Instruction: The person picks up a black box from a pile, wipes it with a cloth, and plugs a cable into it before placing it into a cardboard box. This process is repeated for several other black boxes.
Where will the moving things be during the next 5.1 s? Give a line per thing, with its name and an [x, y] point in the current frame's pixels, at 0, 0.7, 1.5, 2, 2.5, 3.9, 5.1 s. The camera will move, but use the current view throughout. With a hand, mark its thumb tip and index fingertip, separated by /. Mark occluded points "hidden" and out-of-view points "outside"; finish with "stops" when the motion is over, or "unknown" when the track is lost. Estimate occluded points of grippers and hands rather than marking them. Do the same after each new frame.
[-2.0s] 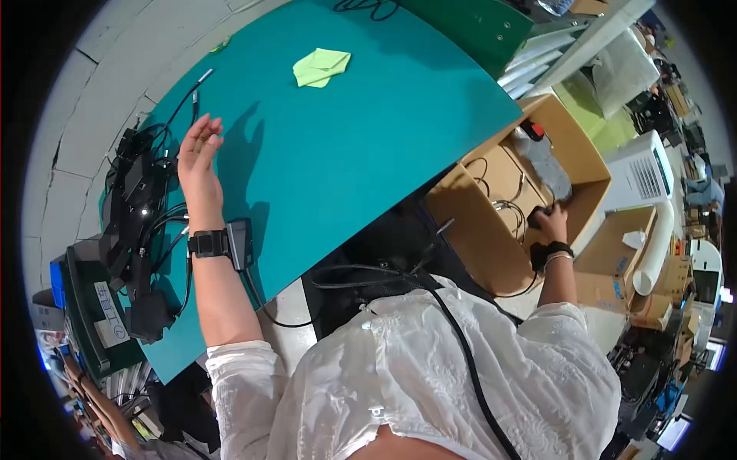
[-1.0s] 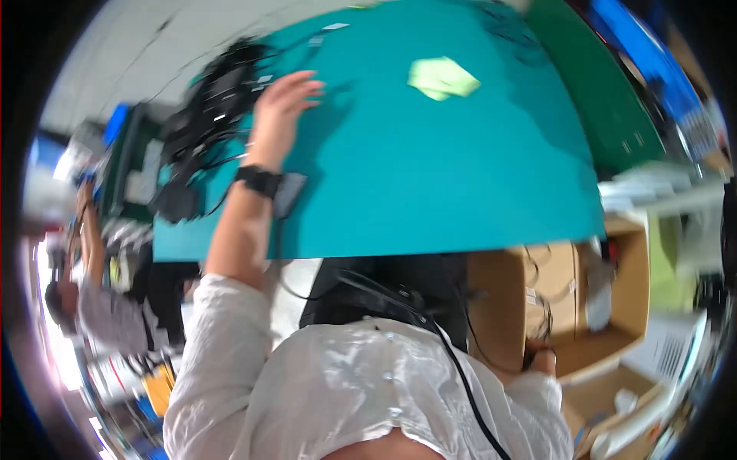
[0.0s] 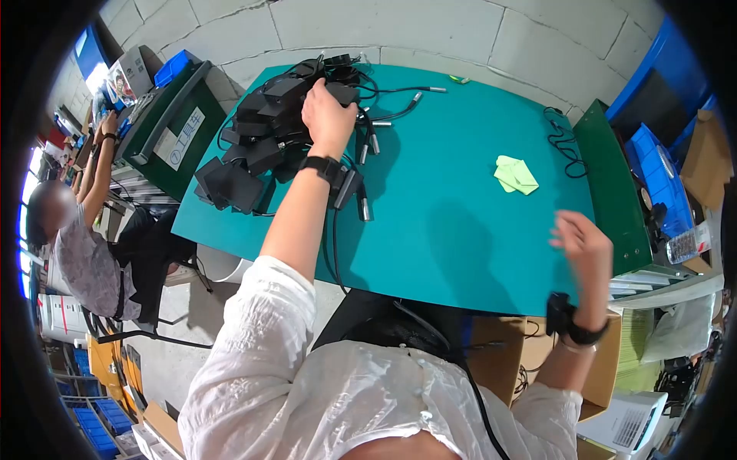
light green cloth: [516, 175] [516, 175] [501, 170] [433, 131] [433, 137] [487, 167] [487, 167]
black box with cable: [340, 94] [456, 150] [423, 142] [430, 160] [423, 153] [427, 150] [407, 129]
left hand: [351, 104]/[322, 81] [420, 120]/[440, 136] [400, 117]/[441, 133] [416, 121]/[451, 141] [410, 123]/[444, 137] [414, 113]/[461, 141] [403, 116]/[416, 123]
right hand: [563, 222]/[561, 216] [480, 141]/[467, 133] [504, 175]/[511, 174] [449, 158]/[441, 136] [452, 155]/[442, 143] [481, 143]/[469, 153] [548, 136]/[532, 127]

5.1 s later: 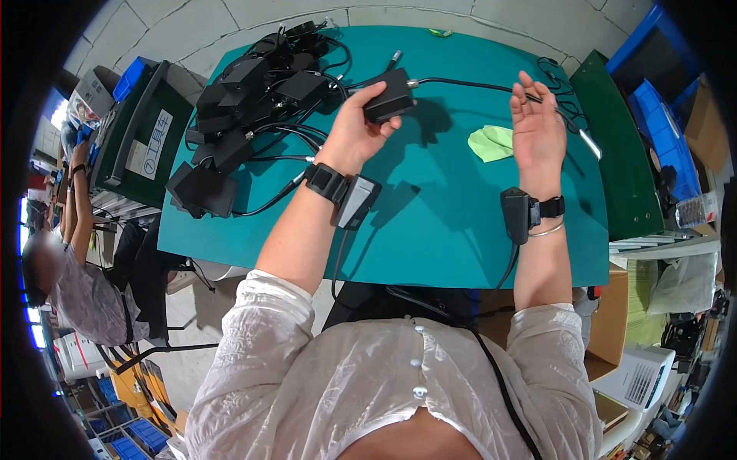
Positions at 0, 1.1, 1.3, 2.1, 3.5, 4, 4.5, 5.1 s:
black box with cable: [388, 95] [369, 95] [363, 95] [389, 77] [404, 96] [400, 95] [426, 100] [450, 103]
left hand: [381, 81]/[398, 87] [366, 81]/[376, 92] [358, 82]/[367, 90] [393, 92]/[394, 74] [404, 96]/[396, 82] [376, 80]/[395, 83] [372, 68]/[417, 82] [395, 84]/[439, 85]
right hand: [554, 94]/[534, 83] [559, 94]/[541, 94] [525, 95]/[513, 94] [566, 98]/[556, 88] [572, 105]/[561, 96] [567, 103]/[557, 97] [535, 96]/[526, 99] [455, 134]/[451, 91]

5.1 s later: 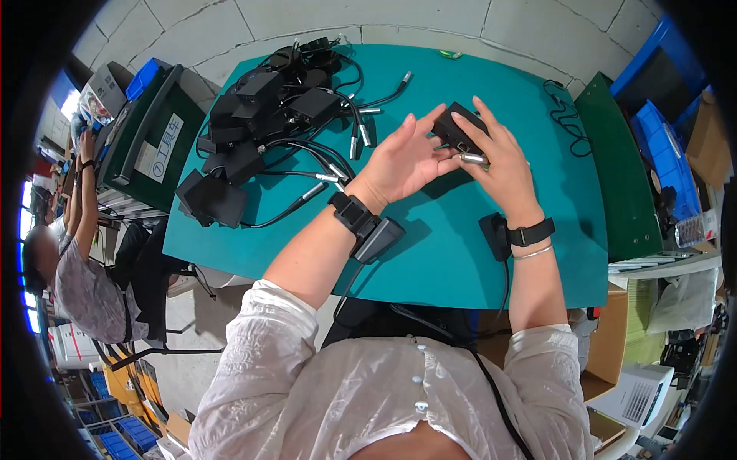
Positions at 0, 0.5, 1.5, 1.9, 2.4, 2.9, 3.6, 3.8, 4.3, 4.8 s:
black box with cable: [458, 129] [614, 157] hidden hidden hidden hidden hidden hidden hidden hidden
black box with cable: [316, 105] [316, 105] [316, 105] [316, 105] [316, 105] [316, 105] [311, 103] [321, 83] [410, 139] [418, 148]
left hand: [407, 109]/[449, 109] [401, 100]/[437, 113] [383, 110]/[405, 115] [387, 114]/[404, 117] [387, 114]/[405, 116] [386, 117]/[396, 110] [364, 114]/[381, 110] [362, 114]/[381, 111] [387, 110]/[431, 120] [403, 116]/[440, 131]
right hand: [461, 159]/[460, 117] [608, 172]/[628, 140] [515, 382]/[524, 369] [509, 387]/[524, 367] [530, 382]/[535, 360] [595, 228]/[595, 208] [314, 124]/[334, 101] [329, 103]/[346, 84] [445, 158]/[455, 113] [498, 163]/[503, 159]

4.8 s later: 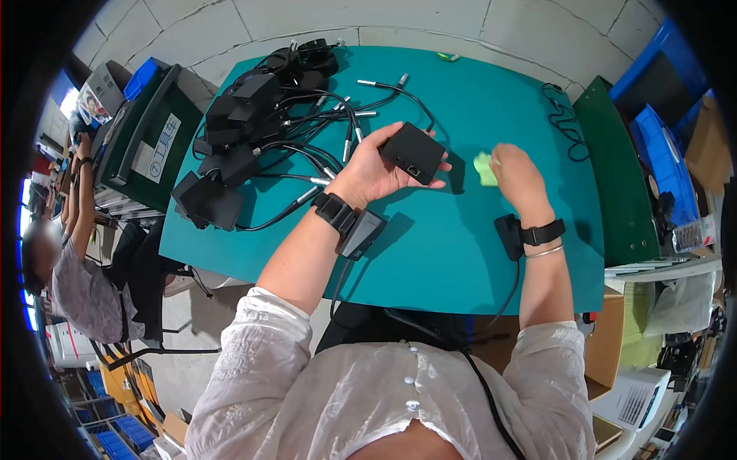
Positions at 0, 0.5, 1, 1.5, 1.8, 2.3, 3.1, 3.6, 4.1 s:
light green cloth: [486, 169] [418, 183] [419, 174] [513, 158] [529, 174] stops
black box with cable: [413, 153] [415, 177] [433, 196] [419, 157] [421, 159] [430, 171] [430, 159] [397, 140] [395, 139]
left hand: [398, 120]/[435, 135] [411, 138]/[440, 148] [418, 140]/[456, 157] [406, 131]/[443, 147] [409, 134]/[445, 151] [417, 135]/[455, 154] [426, 145]/[449, 137] [388, 120]/[416, 118] [384, 120]/[408, 117]
right hand: [494, 168]/[499, 164] [421, 178]/[407, 156] [426, 168]/[414, 129] [512, 144]/[505, 124] [477, 151]/[470, 144] [465, 150]/[454, 154] [523, 128]/[512, 120] [583, 131]/[572, 121] [559, 125]/[552, 124]

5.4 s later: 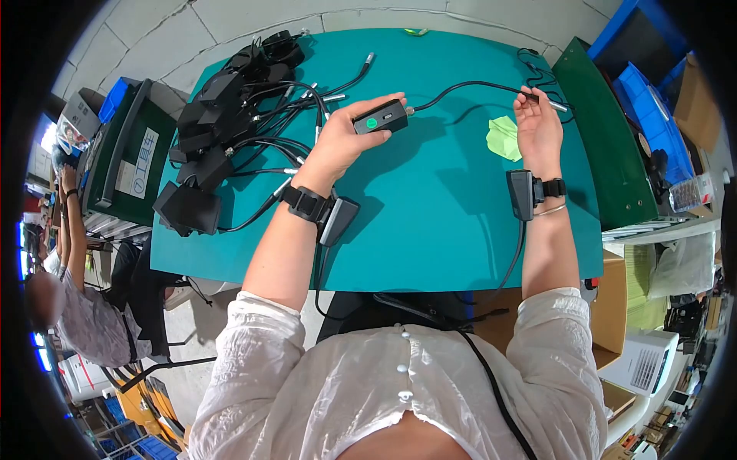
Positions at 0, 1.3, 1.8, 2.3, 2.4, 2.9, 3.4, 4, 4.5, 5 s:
black box with cable: [381, 118] [401, 141] [411, 150] [657, 184] [661, 244] [547, 324] hidden hidden hidden hidden
left hand: [388, 139]/[401, 99] [381, 108]/[407, 110] [382, 105]/[414, 126] [365, 90]/[403, 106] [367, 91]/[405, 107] [360, 98]/[393, 105] [343, 95]/[367, 97] [346, 97]/[370, 96] [346, 105]/[364, 106] [340, 120]/[356, 106]
right hand: [544, 94]/[533, 91] [428, 152]/[421, 133] [419, 187]/[407, 122] [629, 197]/[675, 168] [640, 256]/[673, 235] [538, 338]/[555, 317] [519, 296]/[520, 286] [563, 312]/[560, 305] [378, 98]/[371, 82] [220, 96]/[228, 65]

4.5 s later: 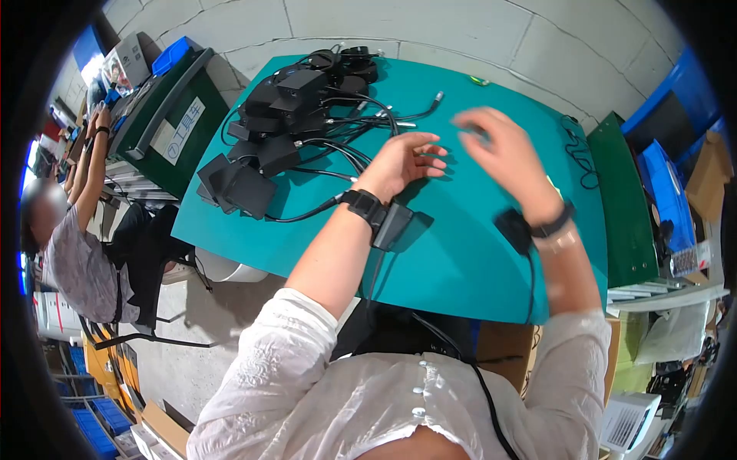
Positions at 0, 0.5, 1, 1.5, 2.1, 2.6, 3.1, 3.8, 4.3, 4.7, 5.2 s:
light green cloth: [554, 189] [554, 189] [554, 189] [538, 190] [485, 155] [487, 161] [540, 171] [577, 196] stops
black box with cable: [302, 83] [302, 76] [479, 152] [470, 169] [466, 188] [459, 192] [472, 187] [466, 176] [449, 177] [447, 180] [430, 147]
left hand: [426, 135]/[438, 140] [409, 146]/[424, 138] [441, 128]/[475, 146] [454, 144]/[479, 150] [445, 132]/[481, 160] [444, 132]/[472, 155] [458, 135]/[491, 174] [439, 124]/[487, 166] [437, 121]/[498, 168] [436, 120]/[497, 168] [391, 115]/[443, 126]
right hand: [469, 139]/[465, 123] [305, 87]/[317, 61] [481, 173]/[498, 133] [534, 191]/[538, 174] [481, 205]/[469, 177] [480, 216]/[465, 178] [557, 169]/[550, 158] [503, 198]/[491, 178] [535, 166]/[524, 158] [554, 163]/[537, 159] [588, 167]/[580, 158]

